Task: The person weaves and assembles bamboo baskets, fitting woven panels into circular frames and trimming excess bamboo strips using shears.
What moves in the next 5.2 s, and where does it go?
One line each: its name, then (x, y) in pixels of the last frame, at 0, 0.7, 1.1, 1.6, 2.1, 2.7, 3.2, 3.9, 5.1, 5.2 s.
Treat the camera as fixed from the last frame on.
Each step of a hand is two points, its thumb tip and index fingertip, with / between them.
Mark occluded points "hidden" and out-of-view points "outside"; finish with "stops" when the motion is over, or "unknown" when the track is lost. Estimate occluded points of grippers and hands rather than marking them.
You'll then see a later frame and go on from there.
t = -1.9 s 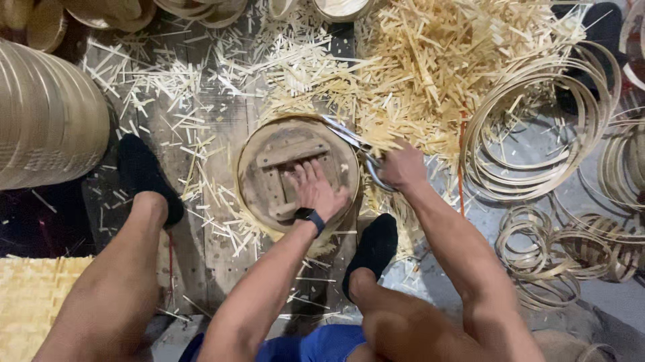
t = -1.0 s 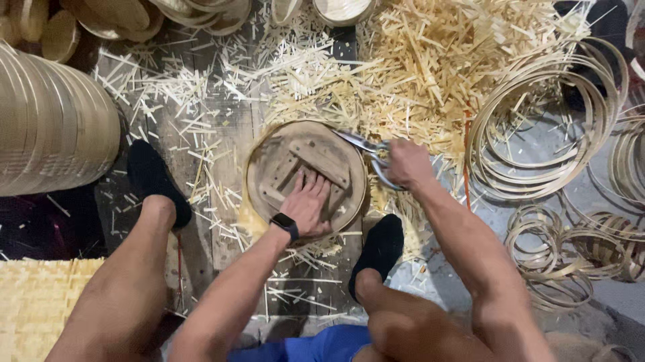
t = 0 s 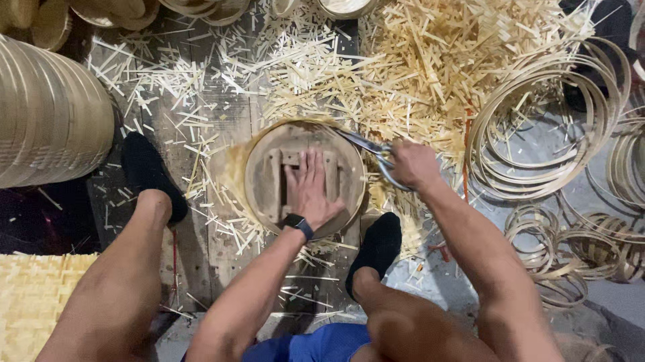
metal shears: (378, 150) (374, 149) (379, 159) (379, 154) (379, 155) (365, 144) (362, 139) (373, 167) stops
round wooden mold: (304, 179) (304, 178) (304, 180) (307, 178) (307, 180) (307, 181) (307, 179) (308, 186) (307, 193) (308, 193)
round woven bamboo basket: (304, 179) (304, 178) (304, 180) (307, 178) (307, 180) (307, 181) (307, 179) (308, 186) (307, 193) (308, 193)
left hand: (338, 200)/(316, 151) (323, 217)/(334, 168) (349, 184)/(306, 163) (346, 204)/(320, 166) (333, 217)/(325, 173) (316, 226)/(326, 182) (312, 221)/(328, 186) (335, 209)/(328, 190) (344, 199)/(325, 189) (344, 199)/(326, 189)
right hand: (386, 162)/(399, 152) (377, 161)/(397, 150) (386, 173)/(406, 162) (392, 166)/(403, 153) (390, 162)/(397, 158) (381, 151)/(387, 140) (374, 146)/(384, 135) (380, 185)/(395, 177) (380, 186)/(398, 173) (380, 185)/(397, 178)

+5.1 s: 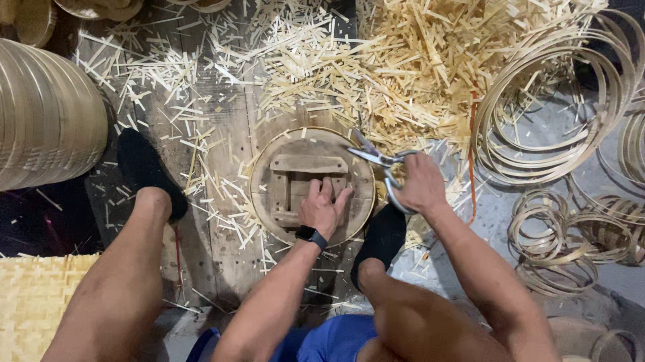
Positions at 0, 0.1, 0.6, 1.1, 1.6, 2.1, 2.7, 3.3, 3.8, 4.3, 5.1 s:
metal shears: (383, 161) (378, 160) (422, 144) stops
round wooden mold: (311, 186) (312, 187) (316, 191) (321, 190) (313, 192) (309, 170) (308, 170) (335, 172) (355, 175) (332, 160) (299, 136)
round woven bamboo basket: (311, 186) (312, 187) (316, 191) (321, 190) (313, 192) (309, 170) (308, 169) (307, 146) (262, 127) (285, 138) outside
left hand: (350, 191)/(330, 181) (349, 192)/(331, 182) (322, 124)/(316, 126) (337, 131)/(321, 132) (269, 158)/(262, 158) (282, 216)/(284, 217) (286, 210)/(287, 214) (264, 177)/(256, 149) (158, 100)/(171, 133) (343, 146)/(315, 119) outside
right hand: (387, 177)/(406, 163) (387, 176)/(405, 168) (416, 166)/(434, 156) (368, 176)/(374, 179) (368, 196)/(370, 196) (373, 179)/(377, 170) (363, 177)/(373, 158) (381, 154)/(362, 139) (404, 166)/(370, 158) (374, 194)/(375, 198) (375, 179)/(379, 186)

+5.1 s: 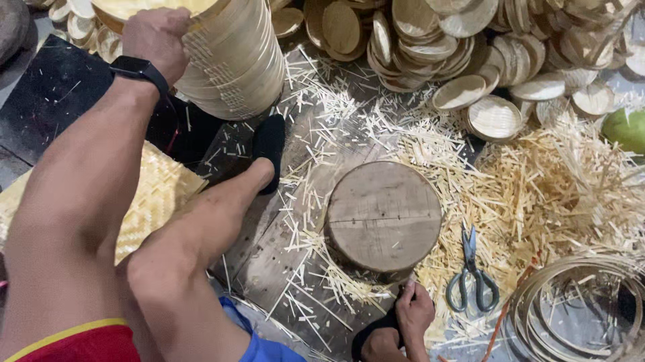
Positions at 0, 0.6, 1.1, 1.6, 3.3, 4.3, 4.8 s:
round woven bamboo basket: (156, 5) (164, 18) (157, 21) (157, 21) hidden hidden hidden
square woven bamboo panel: (141, 196) (141, 196) (82, 213) (96, 228) (388, 222) (412, 244) (379, 215)
left hand: (178, 32)/(187, 30) (163, 48)/(161, 30) (163, 245)/(141, 226) (85, 188)/(76, 189) (227, 194)/(227, 156) (389, 284)/(394, 275) (324, 210)/(319, 198)
right hand: (410, 282)/(406, 290) (410, 277)/(408, 281) (407, 273)/(407, 280) (407, 276)/(404, 281) (427, 255)/(436, 253) (369, 253)/(384, 230) (364, 249)/(378, 225)

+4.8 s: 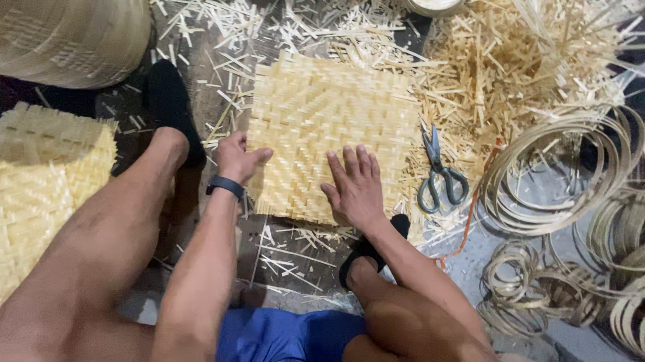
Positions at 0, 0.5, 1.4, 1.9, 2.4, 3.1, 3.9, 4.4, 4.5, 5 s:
square woven bamboo panel: (331, 139) (321, 132) (354, 147) stops
thin bamboo hoop: hidden hidden (569, 139) (448, 176) (430, 186) (418, 145) (346, 147) (351, 142) stops
left hand: (269, 153)/(258, 141) (271, 143)/(256, 139) (429, 136)/(439, 137) (381, 101)/(374, 130) (358, 113)/(345, 141) (309, 85)/(310, 118) (275, 138)/(272, 127) (286, 137)/(280, 129) stops
right hand: (325, 184)/(332, 152) (461, 156)/(484, 153) (634, 242)/(606, 251) (583, 173)/(541, 181) (556, 149)/(536, 173) (554, 143)/(518, 158) (417, 154)/(423, 148) (420, 159)/(422, 154) (418, 157)/(422, 153) (416, 152)/(422, 151)

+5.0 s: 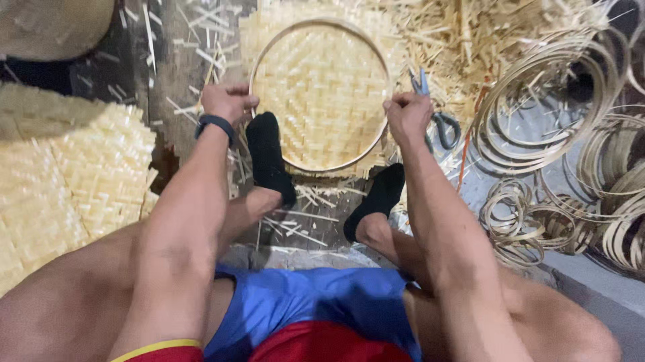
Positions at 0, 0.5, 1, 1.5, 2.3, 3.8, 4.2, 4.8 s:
square woven bamboo panel: (321, 90) (321, 90) (320, 88) (342, 74) (345, 86) (348, 95) (339, 73) (330, 101)
thin bamboo hoop: (319, 95) (318, 98) (324, 103) (330, 90) (331, 96) (341, 100) (332, 75) (323, 104)
left hand: (255, 100)/(251, 91) (255, 98)/(250, 95) (333, 30)/(333, 22) (338, 19)/(337, 3) (359, 16)/(347, 28) (297, 29)/(292, 54) (273, 55)/(252, 47) (264, 66)/(280, 71)
right hand: (388, 101)/(393, 99) (385, 106)/(387, 105) (291, 164)/(291, 132) (298, 134)/(297, 113) (405, 38)/(389, 73) (296, 127)/(295, 120) (330, 104)/(324, 79) (399, 96)/(383, 104)

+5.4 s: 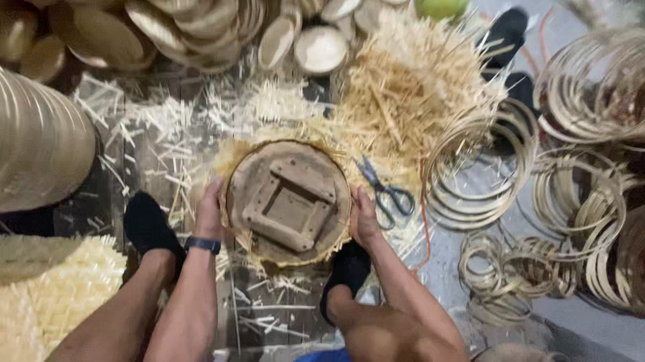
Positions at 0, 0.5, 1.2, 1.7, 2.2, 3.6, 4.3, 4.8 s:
metal shears: (380, 190) (356, 197) (331, 208) (317, 188) (330, 194) (333, 196) (314, 196) (312, 195)
round wooden mold: (288, 201) (259, 212) (263, 220) (263, 217) (263, 221) (261, 227) (261, 232) (259, 227)
square woven bamboo panel: (286, 199) (257, 210) (261, 216) (261, 215) (261, 221) (261, 227) (261, 232) (259, 227)
thin bamboo hoop: (288, 202) (259, 213) (263, 220) (263, 217) (263, 221) (261, 227) (261, 232) (259, 227)
left hand: (215, 179)/(228, 173) (285, 185)/(232, 188) (298, 229)/(281, 199) (296, 235)/(285, 197) (282, 255)/(296, 212) (280, 265)/(282, 224) (303, 231)/(263, 200) (295, 250)/(275, 202)
right hand: (363, 189)/(344, 185) (363, 217)/(373, 201) (333, 221)/(346, 207) (327, 201)/(337, 190) (339, 201)/(351, 196) (340, 204)/(352, 198) (324, 204)/(338, 194) (321, 203)/(330, 190)

